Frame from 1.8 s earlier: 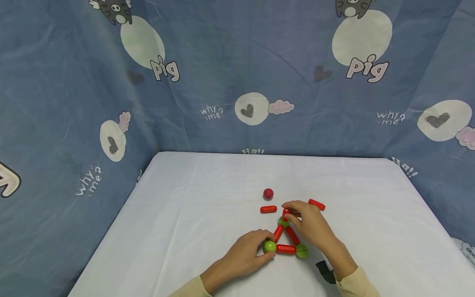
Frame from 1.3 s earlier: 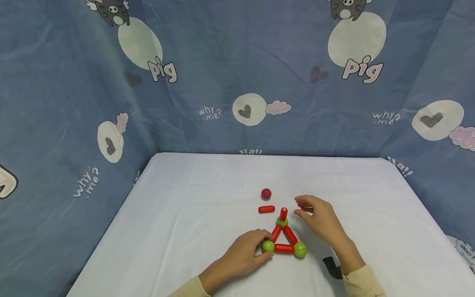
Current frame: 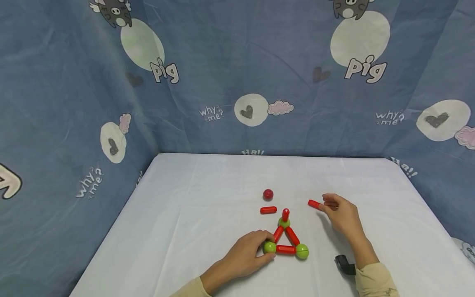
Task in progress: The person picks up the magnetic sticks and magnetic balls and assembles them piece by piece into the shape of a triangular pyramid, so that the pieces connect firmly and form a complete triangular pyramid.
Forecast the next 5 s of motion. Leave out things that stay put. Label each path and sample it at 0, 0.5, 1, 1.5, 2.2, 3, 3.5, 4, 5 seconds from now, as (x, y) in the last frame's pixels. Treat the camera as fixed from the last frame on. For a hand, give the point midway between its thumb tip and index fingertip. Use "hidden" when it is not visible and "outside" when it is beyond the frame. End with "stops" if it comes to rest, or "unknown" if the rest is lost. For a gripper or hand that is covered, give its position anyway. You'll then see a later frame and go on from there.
red magnetic stick: (315, 205) (316, 205) (316, 205) (316, 205) (316, 205) (321, 202) (322, 198) (321, 194) (307, 202)
right hand: (314, 201) (313, 204) (311, 207) (311, 207) (312, 207) (313, 200) (313, 195) (311, 189) (296, 199)

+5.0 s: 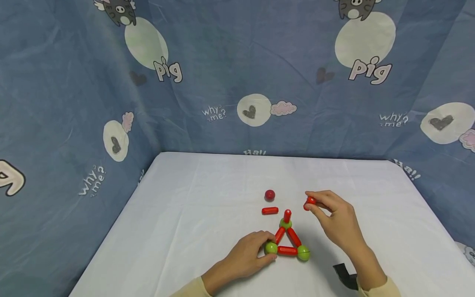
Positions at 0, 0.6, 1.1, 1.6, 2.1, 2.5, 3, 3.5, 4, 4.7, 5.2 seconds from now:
red magnetic stick: (310, 203) (306, 209) (306, 216) (306, 225) (305, 238) (304, 241) stops
right hand: (299, 200) (294, 206) (293, 213) (293, 224) (292, 235) (290, 239) (290, 244) (292, 251) (293, 253) stops

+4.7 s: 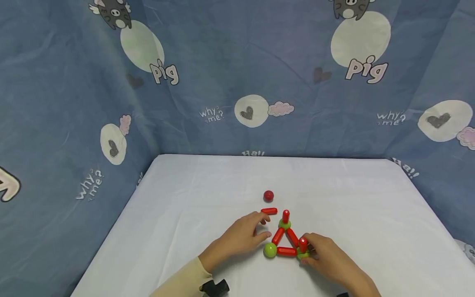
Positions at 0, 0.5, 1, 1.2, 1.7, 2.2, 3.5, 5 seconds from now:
red magnetic stick: (269, 211) (269, 211) (270, 211) (270, 211) (268, 209) (265, 208) (263, 237) (268, 241)
left hand: (263, 228) (262, 211) (263, 211) (263, 212) (262, 210) (258, 209) (258, 238) (263, 242)

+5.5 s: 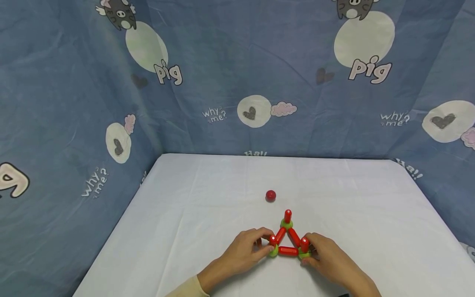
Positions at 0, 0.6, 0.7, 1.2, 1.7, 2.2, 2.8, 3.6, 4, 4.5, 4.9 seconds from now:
red magnetic stick: (273, 241) (274, 241) (273, 242) (273, 242) (276, 241) (280, 240) (280, 239) (281, 237) stops
left hand: (268, 243) (268, 243) (267, 244) (267, 244) (271, 242) (273, 242) (274, 238) (281, 227) stops
right hand: (293, 256) (293, 255) (293, 255) (293, 253) (291, 250) (291, 248) stops

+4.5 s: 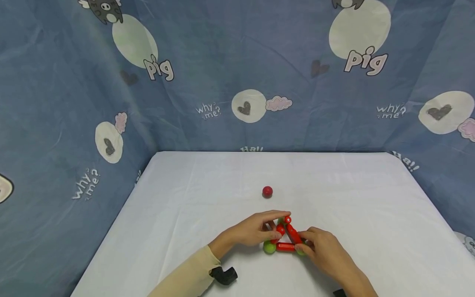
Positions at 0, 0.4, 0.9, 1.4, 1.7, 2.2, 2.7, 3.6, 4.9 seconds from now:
red magnetic ball: (267, 191) (267, 191) (267, 191) (267, 191) (267, 191) (267, 191) (270, 198) (289, 218) (288, 224)
left hand: (278, 224) (278, 224) (277, 220) (261, 189) (263, 190) (262, 191) (265, 197) (284, 218) (283, 224)

